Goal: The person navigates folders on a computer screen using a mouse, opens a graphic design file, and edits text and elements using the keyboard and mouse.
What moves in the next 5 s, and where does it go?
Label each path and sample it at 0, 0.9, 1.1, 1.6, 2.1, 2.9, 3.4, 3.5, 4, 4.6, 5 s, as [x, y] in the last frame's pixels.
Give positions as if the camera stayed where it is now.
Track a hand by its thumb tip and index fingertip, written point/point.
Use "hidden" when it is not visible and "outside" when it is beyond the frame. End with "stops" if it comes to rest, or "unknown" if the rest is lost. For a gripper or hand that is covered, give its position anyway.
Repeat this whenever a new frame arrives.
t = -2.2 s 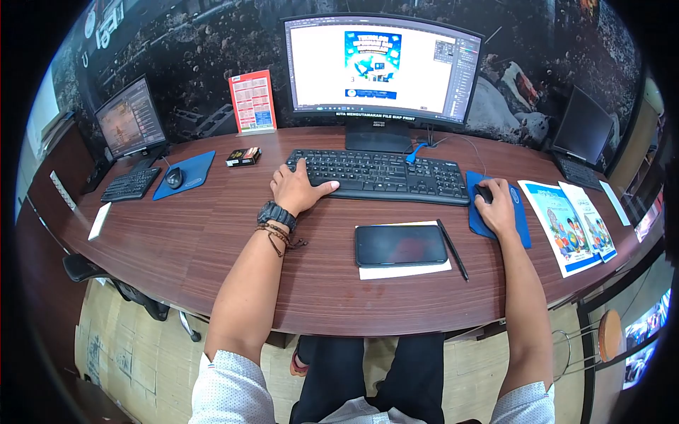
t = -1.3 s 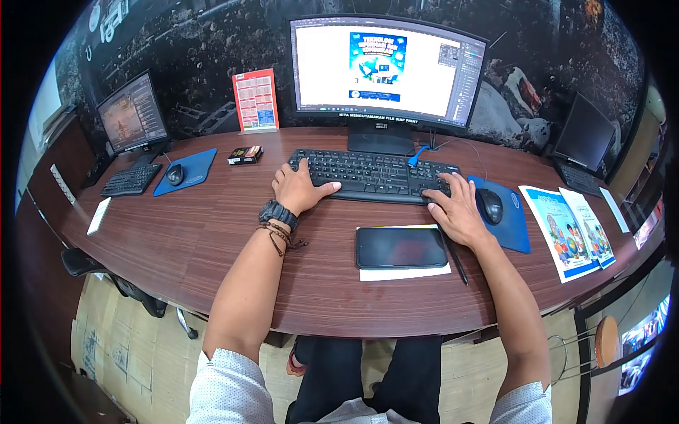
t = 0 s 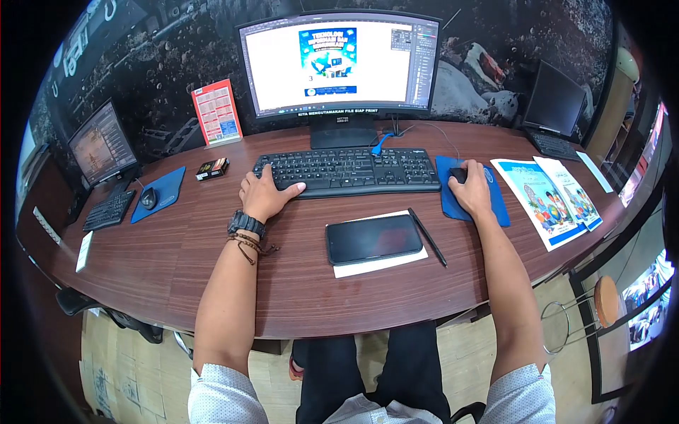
right hand: [454, 179]/[463, 165] [451, 179]/[455, 167] [434, 170]/[436, 155] [399, 167]/[401, 155] [448, 179]/[451, 162] stops

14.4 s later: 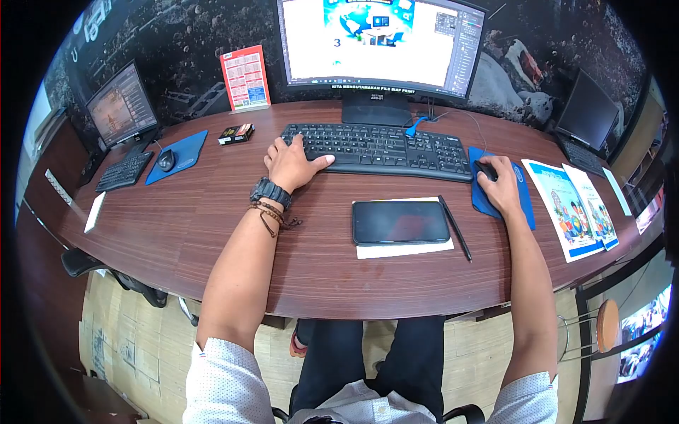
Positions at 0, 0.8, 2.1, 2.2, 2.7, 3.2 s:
left hand: [332, 160]/[296, 139] [331, 161]/[289, 156] unknown

